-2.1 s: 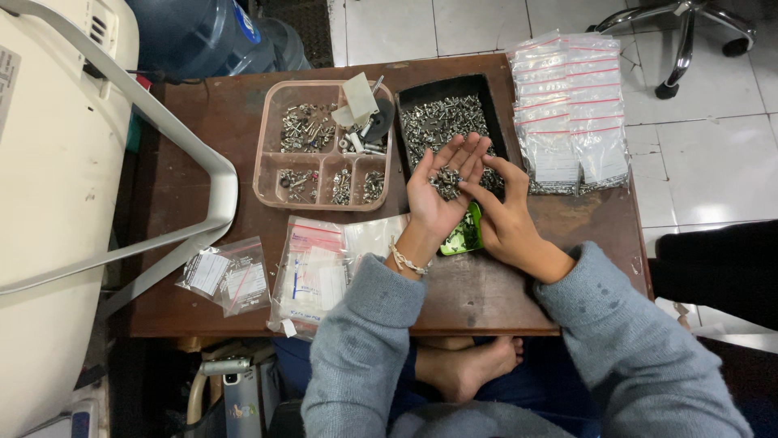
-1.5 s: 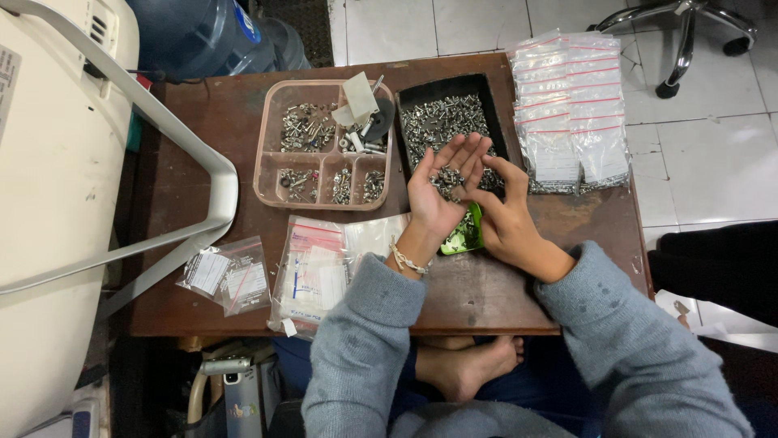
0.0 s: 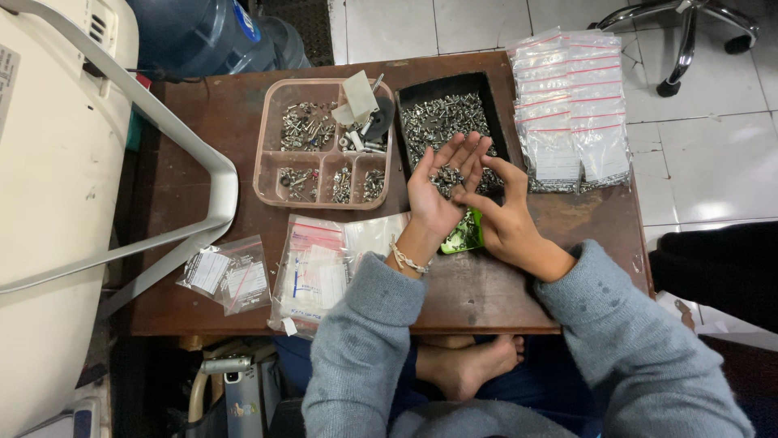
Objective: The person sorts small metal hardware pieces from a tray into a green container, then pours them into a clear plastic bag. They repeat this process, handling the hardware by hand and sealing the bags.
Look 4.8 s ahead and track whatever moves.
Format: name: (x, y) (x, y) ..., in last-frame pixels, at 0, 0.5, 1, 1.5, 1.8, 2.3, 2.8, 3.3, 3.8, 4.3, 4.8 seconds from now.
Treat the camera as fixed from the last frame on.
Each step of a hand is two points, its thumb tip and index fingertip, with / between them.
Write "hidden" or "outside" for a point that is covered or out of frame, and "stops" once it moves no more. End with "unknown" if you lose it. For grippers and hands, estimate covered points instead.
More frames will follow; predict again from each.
right hand: (490, 204)/(459, 198) (491, 206)/(463, 200) (493, 207)/(458, 192) (493, 207)/(457, 191) (493, 206)/(466, 197) (493, 206)/(457, 194) (492, 206)/(463, 180) (494, 204)/(466, 184) (492, 207)/(468, 204) (491, 205)/(468, 207) (490, 206)/(460, 202)

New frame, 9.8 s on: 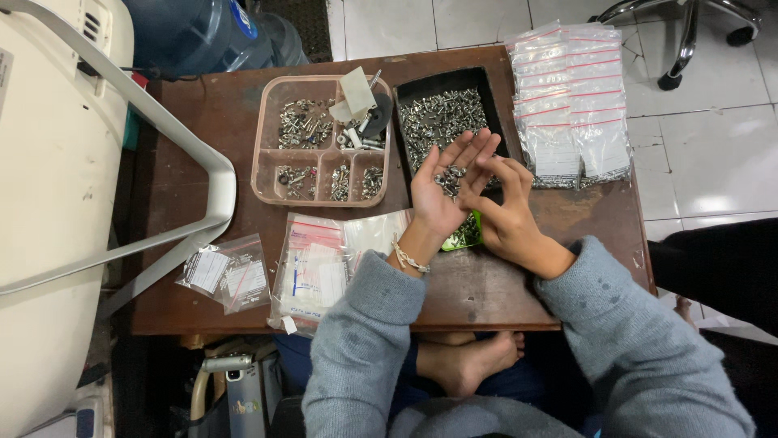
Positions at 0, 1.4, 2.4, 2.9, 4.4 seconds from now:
clear zip bag with white label: hidden hidden (344, 283) (468, 199) (485, 199)
left hand: (434, 143)/(471, 133) (448, 153)/(431, 105) (347, 285)/(338, 286) (455, 209)/(448, 207) (524, 239)/(506, 157)
right hand: (486, 197)/(460, 200) (521, 184)/(502, 176) (483, 214)/(469, 215) (485, 197)/(477, 200) (497, 176)/(488, 188)

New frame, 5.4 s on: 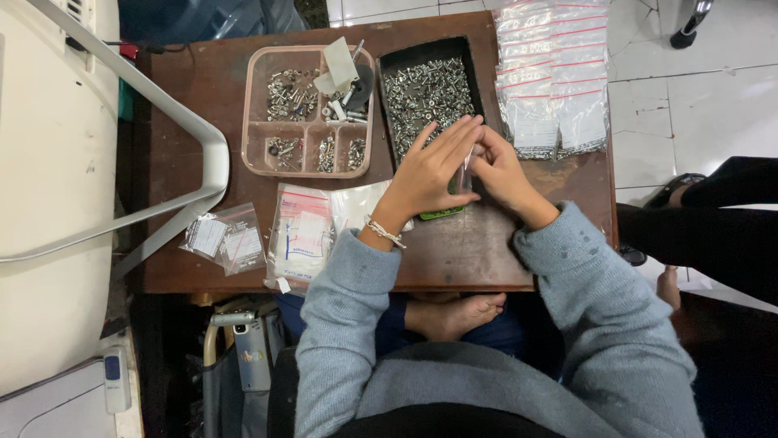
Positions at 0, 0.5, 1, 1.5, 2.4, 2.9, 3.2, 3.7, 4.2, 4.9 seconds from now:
small green plastic container: (442, 204) (442, 204) (442, 204) (442, 204) (482, 172) (428, 90) (414, 96) (413, 90) (414, 99) (412, 89)
clear zip bag with white label: (463, 173) (469, 166) (469, 168) (463, 169) (417, 145) stops
left hand: (480, 197)/(481, 130) (474, 197)/(484, 132) (471, 201)/(477, 143) (466, 197)/(465, 142) (449, 155)/(415, 113) (447, 156)/(415, 105) (447, 152)/(417, 111) (444, 151)/(412, 104) (445, 150)/(416, 110) (448, 150)/(412, 105)
right hand: (466, 156)/(467, 148) (463, 165)/(472, 141) (474, 172)/(468, 132) (468, 185)/(456, 130) (510, 161)/(504, 164) (431, 75)/(424, 51) (421, 101)/(411, 68) (425, 105)/(413, 71) (422, 115)/(409, 77) (422, 107)/(410, 62)

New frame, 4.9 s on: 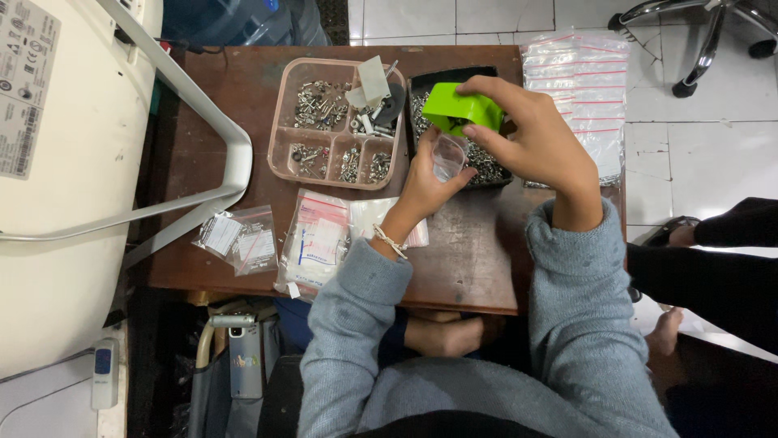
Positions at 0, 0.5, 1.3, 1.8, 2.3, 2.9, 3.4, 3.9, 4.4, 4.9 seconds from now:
small green plastic container: (462, 109) (459, 116) (456, 127) (500, 111) (456, 115) (461, 126) (459, 126) (461, 119) (468, 135) (469, 136)
clear zip bag with white label: (449, 158) (448, 159) (447, 161) (430, 158) (424, 163) (443, 116) (431, 108) (444, 117) (442, 103) (448, 106)
left hand: (475, 171)/(444, 125) (474, 168)/(445, 127) (473, 168)/(448, 127) (438, 156)/(435, 118) (383, 142)/(422, 100) (421, 136)/(429, 137) (410, 131)/(421, 141) (432, 146)/(431, 144) (449, 145)/(436, 149) (443, 141)/(431, 148)
right hand: (466, 128)/(460, 85) (464, 135)/(454, 92) (459, 152)/(453, 118) (506, 97)/(500, 78) (439, 150)/(443, 152) (464, 119)/(454, 118) (462, 152)/(469, 155) (450, 166)/(440, 151) (448, 149)/(443, 130) (461, 145)/(452, 116)

